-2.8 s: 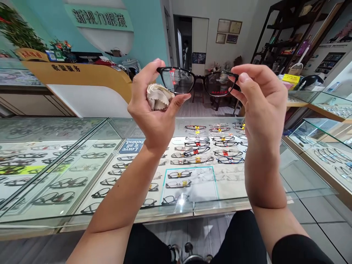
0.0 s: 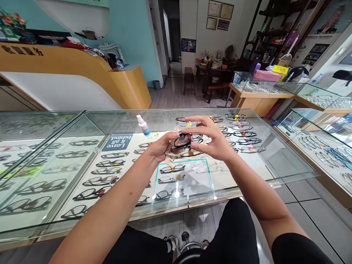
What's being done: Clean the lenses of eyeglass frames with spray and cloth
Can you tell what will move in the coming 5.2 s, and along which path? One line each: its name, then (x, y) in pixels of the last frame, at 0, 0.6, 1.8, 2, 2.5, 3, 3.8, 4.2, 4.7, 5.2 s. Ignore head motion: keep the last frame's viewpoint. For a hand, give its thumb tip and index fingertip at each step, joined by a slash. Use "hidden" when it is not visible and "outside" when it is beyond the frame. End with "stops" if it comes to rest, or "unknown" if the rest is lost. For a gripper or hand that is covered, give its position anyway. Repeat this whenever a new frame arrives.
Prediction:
black-framed eyeglasses: (183, 142) (183, 144) (254, 152) (254, 151) (250, 147) (250, 145) (254, 148) stops
beige cleaning cloth: (172, 150) (173, 158) (173, 143) stops
left hand: (182, 133)/(184, 137) (187, 138)/(186, 145) (180, 123)/(191, 125) (179, 123)/(190, 125) (179, 124)/(190, 125) (179, 124)/(190, 124) (179, 125)/(190, 126) stops
right hand: (187, 145)/(179, 134) (183, 152)/(183, 144) (260, 155)/(258, 151) (259, 155)/(257, 151) (256, 149)/(254, 147) (254, 148)/(252, 145) (247, 128)/(244, 129) (244, 128)/(243, 127) (247, 132)/(246, 132) (248, 134)/(247, 133)

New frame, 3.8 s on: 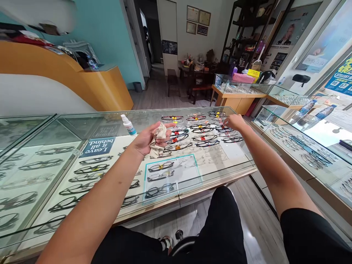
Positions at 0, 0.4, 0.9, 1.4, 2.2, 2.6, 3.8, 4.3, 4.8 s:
beige cleaning cloth: (159, 139) (159, 138) (159, 138) (159, 140) (159, 140) (160, 139) (160, 139) (160, 139) (166, 156)
thin pink round-framed eyeglasses: (229, 134) (229, 134) (229, 134) (229, 134) (229, 134) (229, 134) (229, 134) (228, 132) (217, 114)
left hand: (163, 122)/(174, 123) (163, 122)/(174, 123) (163, 123)/(175, 123) (164, 123)/(175, 124) (165, 123)/(175, 124) (165, 124)/(174, 125) (166, 124)/(175, 125) (166, 125)/(175, 127) (180, 151)/(184, 151)
right hand: (226, 124)/(224, 124) (224, 124)/(223, 123) (227, 128)/(226, 127) (228, 129)/(227, 128) (228, 126)/(225, 125) (225, 123)/(223, 124) (231, 133)/(226, 130) (228, 134)/(226, 130) (219, 117)/(219, 115)

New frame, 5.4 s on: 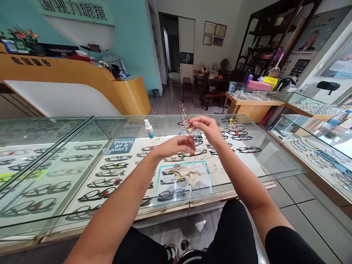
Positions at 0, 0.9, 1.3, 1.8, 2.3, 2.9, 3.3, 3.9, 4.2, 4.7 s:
thin pink round-framed eyeglasses: (186, 121) (188, 129) (190, 132) (201, 143) (205, 117) (198, 121) (194, 125) (193, 124) (189, 127) (184, 134)
left hand: (194, 152)/(193, 149) (187, 131)/(184, 131) (179, 130)/(175, 128) (174, 133)/(169, 130) (164, 125)/(161, 129) (174, 130)/(167, 133) (180, 127)/(173, 136) (167, 114)/(164, 137) (184, 126)/(175, 139) (179, 126)/(173, 120)
right hand: (192, 123)/(189, 124) (190, 129)/(191, 131) (193, 131)/(195, 133) (201, 138)/(203, 141) (206, 118)/(207, 121) (198, 124)/(200, 127) (196, 127)/(197, 129) (195, 128)/(199, 130) (193, 130)/(196, 132) (185, 141)/(189, 142)

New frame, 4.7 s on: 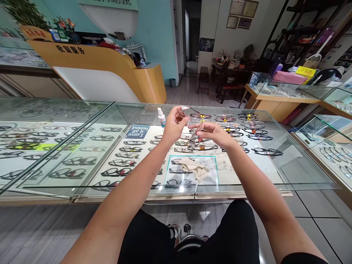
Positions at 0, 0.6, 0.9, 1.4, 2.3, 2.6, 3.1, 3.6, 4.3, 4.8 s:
thin pink round-framed eyeglasses: (195, 126) (199, 117) (206, 113) (207, 112) (213, 112) (214, 111) (204, 115) (192, 122) (199, 114) (202, 114)
small white spray bottle: (162, 117) (162, 117) (162, 117) (162, 118) (162, 119) (164, 115) (176, 120) (181, 123) (186, 125) (155, 116)
left hand: (191, 117)/(186, 110) (186, 120)/(184, 119) (186, 123)/(185, 122) (172, 111)/(170, 112) (161, 110)/(156, 113) (171, 118)/(166, 115) (163, 97)/(177, 124) (185, 110)/(186, 125) (193, 117)/(187, 130) (163, 118)/(158, 116)
right hand: (196, 134)/(200, 135) (202, 123)/(206, 125) (207, 119)/(211, 122) (206, 119)/(209, 122) (211, 114)/(215, 118) (210, 114)/(214, 117) (201, 121)/(205, 121) (192, 135)/(192, 128) (199, 125)/(198, 118) (201, 123)/(200, 116)

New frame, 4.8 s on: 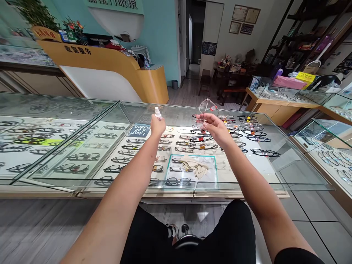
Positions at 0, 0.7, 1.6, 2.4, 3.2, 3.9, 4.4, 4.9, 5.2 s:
beige cleaning cloth: (195, 168) (195, 168) (201, 154) (189, 127) (194, 123) (200, 126) (190, 125) (188, 122) (187, 126)
thin pink round-framed eyeglasses: (203, 114) (212, 108) (211, 108) (206, 112) (208, 109) (211, 108) (208, 111) (209, 112) (207, 113)
left hand: (165, 118)/(161, 116) (202, 131)/(202, 133) (202, 147)/(196, 145) (188, 120)/(186, 113) (187, 117)/(183, 114) (201, 126)/(201, 122) (191, 110)/(190, 113) (188, 107)/(180, 119) (187, 105)/(182, 115)
right hand: (202, 123)/(202, 117) (210, 117)/(210, 110) (210, 117)/(210, 111) (210, 121)/(207, 115) (210, 120)/(208, 113) (215, 116)/(211, 110) (212, 117)/(208, 113) (211, 117)/(209, 112) (210, 118)/(207, 115)

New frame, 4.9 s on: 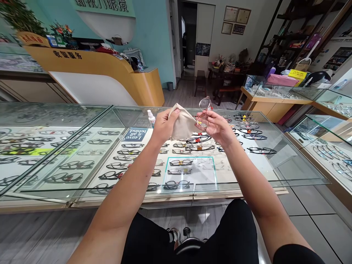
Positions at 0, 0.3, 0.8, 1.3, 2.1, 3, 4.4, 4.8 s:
beige cleaning cloth: (183, 124) (183, 128) (194, 131) (198, 129) (199, 133) (198, 137) (199, 132) (200, 135)
left hand: (182, 109)/(175, 122) (181, 107)/(177, 118) (193, 115)/(187, 123) (196, 123)/(193, 127) (194, 122)/(190, 127) (205, 129)/(201, 136) (207, 131)/(201, 130) (206, 130)/(202, 135)
right hand: (206, 118)/(204, 114) (205, 119)/(202, 116) (205, 115)/(206, 118) (203, 117)/(205, 118) (203, 118)/(204, 120) (203, 121)/(204, 123) (202, 118)/(199, 124) (202, 119)/(200, 124)

